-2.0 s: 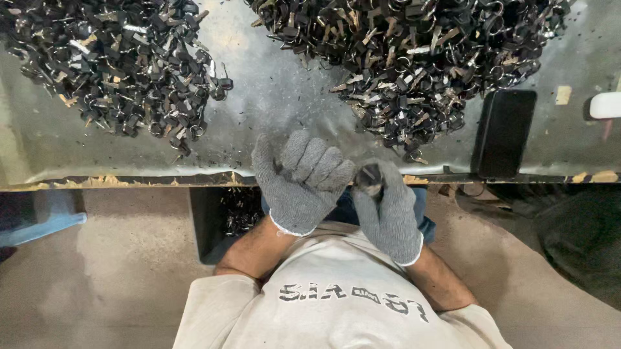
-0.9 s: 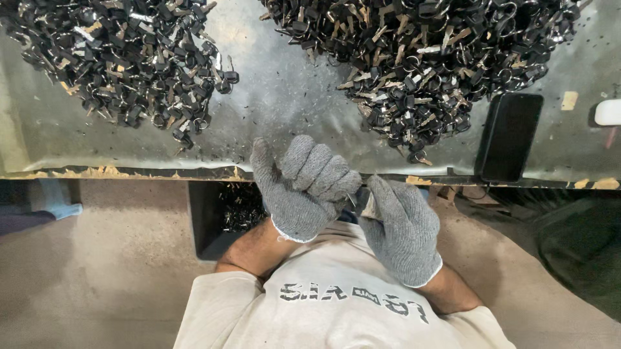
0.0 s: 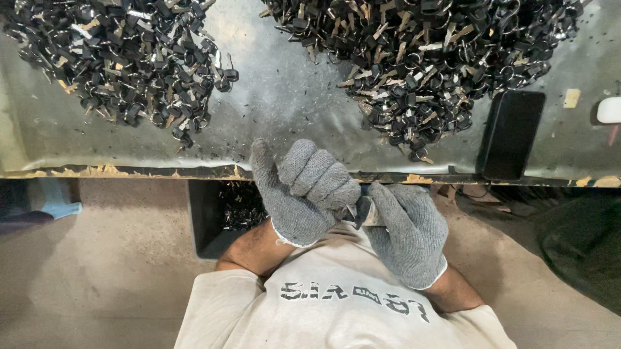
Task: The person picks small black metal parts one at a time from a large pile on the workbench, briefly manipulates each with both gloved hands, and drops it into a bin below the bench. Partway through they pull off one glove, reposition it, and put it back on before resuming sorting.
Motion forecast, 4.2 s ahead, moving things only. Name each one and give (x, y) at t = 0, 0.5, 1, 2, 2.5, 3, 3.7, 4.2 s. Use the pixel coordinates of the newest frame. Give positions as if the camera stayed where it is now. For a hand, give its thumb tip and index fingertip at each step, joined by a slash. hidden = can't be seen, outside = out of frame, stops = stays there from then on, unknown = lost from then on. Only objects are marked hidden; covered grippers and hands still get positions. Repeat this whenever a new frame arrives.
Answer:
small trimming knife with taped handle: (367, 212) (367, 212) (367, 210) (375, 193) (376, 195) (375, 192) (374, 194) (396, 197)
left hand: (255, 139)/(283, 180) (255, 139)/(283, 181) (259, 143)/(285, 180) (342, 143)/(343, 145) (347, 146)/(349, 144) (347, 165)/(343, 164) (350, 174)/(348, 166) (265, 126)/(298, 146)
right hand: (365, 219)/(374, 187) (367, 216)/(376, 187) (367, 218)/(376, 186) (367, 207)/(383, 171) (369, 206)/(383, 175) (367, 204)/(381, 172) (369, 204)/(380, 172) (380, 200)/(404, 179)

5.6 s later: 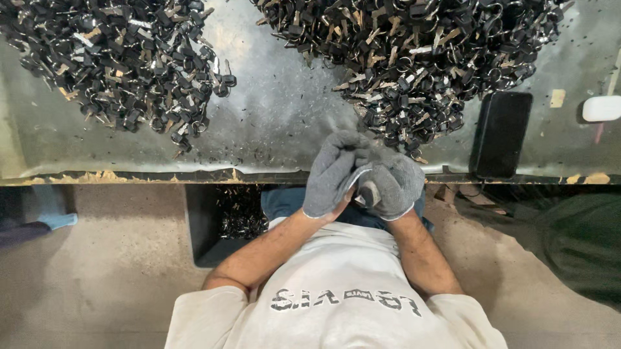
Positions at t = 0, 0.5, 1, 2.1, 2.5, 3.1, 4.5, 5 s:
small trimming knife with taped handle: (368, 194) (358, 208) (426, 142) (384, 212) (369, 230) (363, 234) (359, 233) (367, 229)
left hand: (347, 155)/(353, 142) (364, 199)/(359, 174) (315, 182)/(340, 174) (278, 162)/(298, 162) (276, 168)/(299, 172) (275, 169)/(300, 170) (286, 170)/(305, 160) (286, 164)/(304, 155)
right hand: (356, 175)/(366, 169) (349, 187)/(355, 180) (412, 131)/(419, 124) (360, 219)/(371, 195) (352, 238)/(366, 203) (348, 243)/(363, 208) (349, 243)/(363, 207) (351, 231)/(372, 203)

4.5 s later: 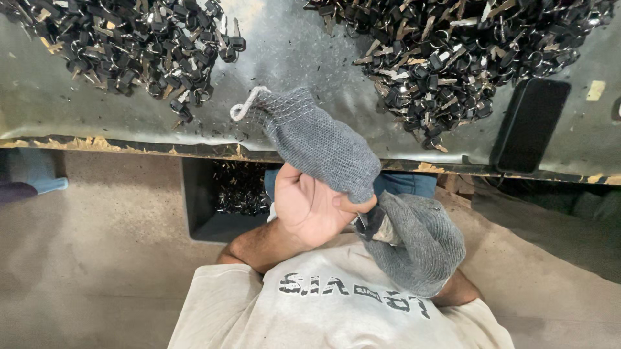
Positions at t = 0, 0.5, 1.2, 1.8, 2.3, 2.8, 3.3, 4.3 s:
small trimming knife with taped handle: (378, 225) (388, 222) (384, 222) (388, 218) (385, 217) (387, 218) (374, 226) (360, 225)
right hand: (365, 234)/(387, 197) (369, 222)/(398, 194) (371, 226)/(394, 196) (373, 220)/(397, 192) (368, 221)/(394, 192) (369, 222)/(393, 190) (368, 237)/(380, 205) (366, 227)/(379, 199)

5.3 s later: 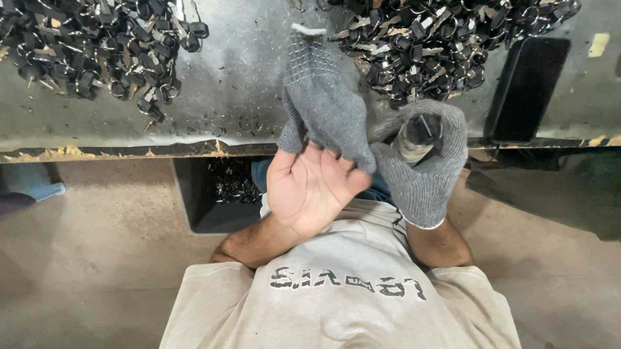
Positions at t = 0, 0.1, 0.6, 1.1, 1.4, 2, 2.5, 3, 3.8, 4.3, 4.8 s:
small trimming knife with taped handle: (418, 138) (413, 142) (439, 145) (450, 150) (360, 91) (352, 87) (352, 87) (352, 87) (352, 87) (352, 87) (362, 91)
left hand: (294, 129)/(331, 110) (290, 134)/(333, 113) (336, 180)/(350, 157) (320, 189)/(321, 160) (312, 134)/(313, 114) (318, 165)/(324, 151) (324, 160)/(326, 146) (315, 193)/(360, 139) (204, 38)/outside (56, 166)/outside (337, 47)/(334, 20)
right hand: (372, 143)/(413, 116) (371, 143)/(410, 117) (398, 148)/(428, 121) (411, 154)/(416, 144) (355, 104)/(372, 71) (338, 161)/(338, 146) (342, 175)/(335, 135) (313, 215)/(310, 157) (324, 172)/(327, 181) (298, 194)/(298, 195) (350, 98)/(346, 57)

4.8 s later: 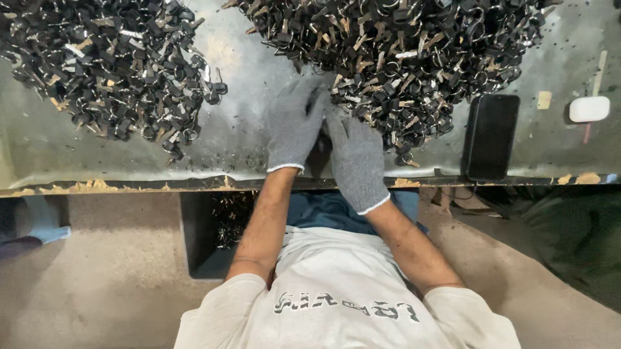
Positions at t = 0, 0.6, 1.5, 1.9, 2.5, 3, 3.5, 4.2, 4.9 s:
small trimming knife with taped handle: (347, 135) (357, 139) (348, 138) (340, 140) (328, 158) (335, 143) (343, 142) hidden hidden
black-headed keys on a ring: hidden (347, 121) (331, 127) (328, 127) hidden hidden hidden hidden hidden
left hand: (326, 102)/(323, 82) (336, 141)/(337, 121) (321, 148)/(326, 135) (322, 149)/(324, 138) (324, 135)/(331, 110) (316, 143)/(318, 129) (316, 144)/(313, 121) (315, 150)/(323, 131) (317, 159)/(322, 137)
right hand: (338, 141)/(333, 109) (351, 155)/(364, 138) (344, 147)/(352, 138) (340, 152)/(350, 143) (333, 174)/(341, 156) (336, 152)/(344, 139) (340, 152)/(349, 135) (333, 151)/(339, 142) (342, 161)/(346, 150)

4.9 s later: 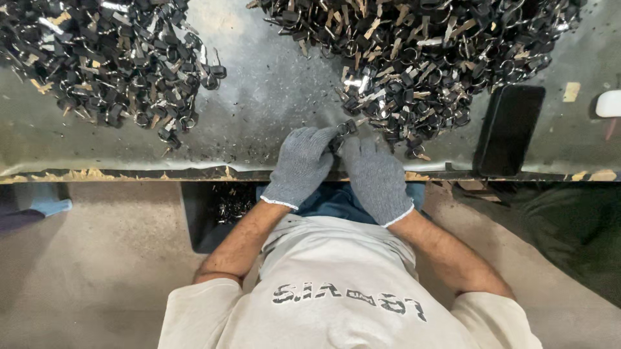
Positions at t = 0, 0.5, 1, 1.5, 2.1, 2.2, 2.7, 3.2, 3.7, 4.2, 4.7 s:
small trimming knife with taped handle: hidden (355, 134) (352, 138) (350, 142) (346, 165) hidden hidden hidden (336, 145) (344, 140) (341, 150)
black-headed keys on a ring: (343, 131) (338, 134) (344, 136) (331, 138) hidden hidden hidden hidden hidden hidden hidden
black-headed keys on a ring: hidden hidden hidden hidden (344, 126) (352, 150) (341, 129) (340, 132) (337, 130) (334, 135) (337, 142)
left hand: (325, 153)/(332, 130) (328, 151)/(327, 129) (328, 159)/(325, 160) (315, 143)/(308, 141) (335, 143)/(330, 122) (345, 155)/(343, 136) (328, 151)/(332, 140) (326, 153)/(330, 140) (323, 151)/(327, 127) (325, 152)/(326, 136) (325, 160)/(322, 160)
right hand: (352, 155)/(356, 144) (347, 147)/(362, 134) (349, 160)/(355, 154) (350, 156)/(360, 135) (351, 179)/(360, 155) (347, 183)/(353, 170) (345, 153)/(355, 133) (349, 149)/(357, 134) (341, 155)/(349, 135) (339, 158)/(349, 129) (349, 161)/(354, 155)

